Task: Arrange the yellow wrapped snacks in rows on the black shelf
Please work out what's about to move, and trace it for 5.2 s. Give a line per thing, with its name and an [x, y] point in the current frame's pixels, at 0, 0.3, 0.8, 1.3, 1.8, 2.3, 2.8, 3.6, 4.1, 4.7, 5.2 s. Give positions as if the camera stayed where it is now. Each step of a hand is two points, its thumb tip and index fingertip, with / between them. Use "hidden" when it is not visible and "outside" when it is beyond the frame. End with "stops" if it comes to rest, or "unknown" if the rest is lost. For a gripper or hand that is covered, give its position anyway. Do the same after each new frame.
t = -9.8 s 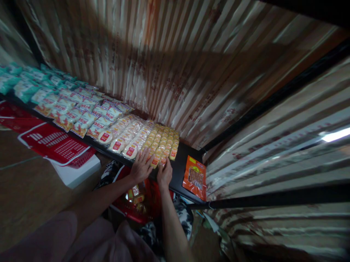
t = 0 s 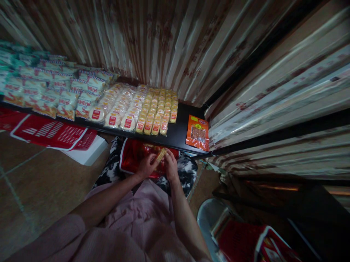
yellow wrapped snack with red label: [160, 156] [159, 154] [159, 151] [160, 151] [164, 145] [168, 145] [173, 142] [179, 133] [179, 125] [179, 120] [178, 116]
left hand: [158, 160]/[158, 158] [158, 159]/[159, 159] [157, 155]/[159, 156] [157, 154]/[162, 154] [162, 150]/[162, 150] [166, 153]/[164, 152] [165, 151]/[167, 146] [170, 143]/[174, 137] [175, 134]/[179, 133] [178, 130]/[182, 127] [183, 127]/[186, 120]
right hand: [167, 154]/[165, 149] [163, 156]/[165, 150] [164, 157]/[164, 150] [166, 156]/[165, 150] [167, 153]/[168, 149] [166, 152]/[168, 149] [171, 148]/[171, 145] [179, 139]/[178, 136] unknown

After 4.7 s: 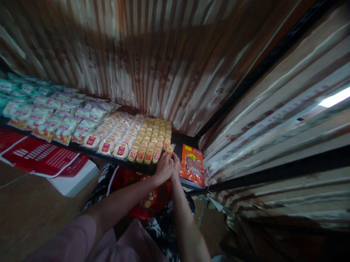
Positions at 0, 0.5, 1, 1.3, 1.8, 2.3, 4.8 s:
left hand: [170, 160]/[174, 157] [175, 157]/[178, 150] [170, 164]/[175, 158] [163, 161]/[168, 154] [162, 162]/[167, 154] [163, 161]/[168, 152] [163, 164]/[167, 156]

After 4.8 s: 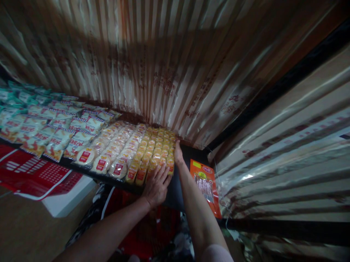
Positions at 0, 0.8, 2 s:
left hand: [167, 186]/[172, 176] [166, 185]/[169, 174] [143, 186]/[147, 172]

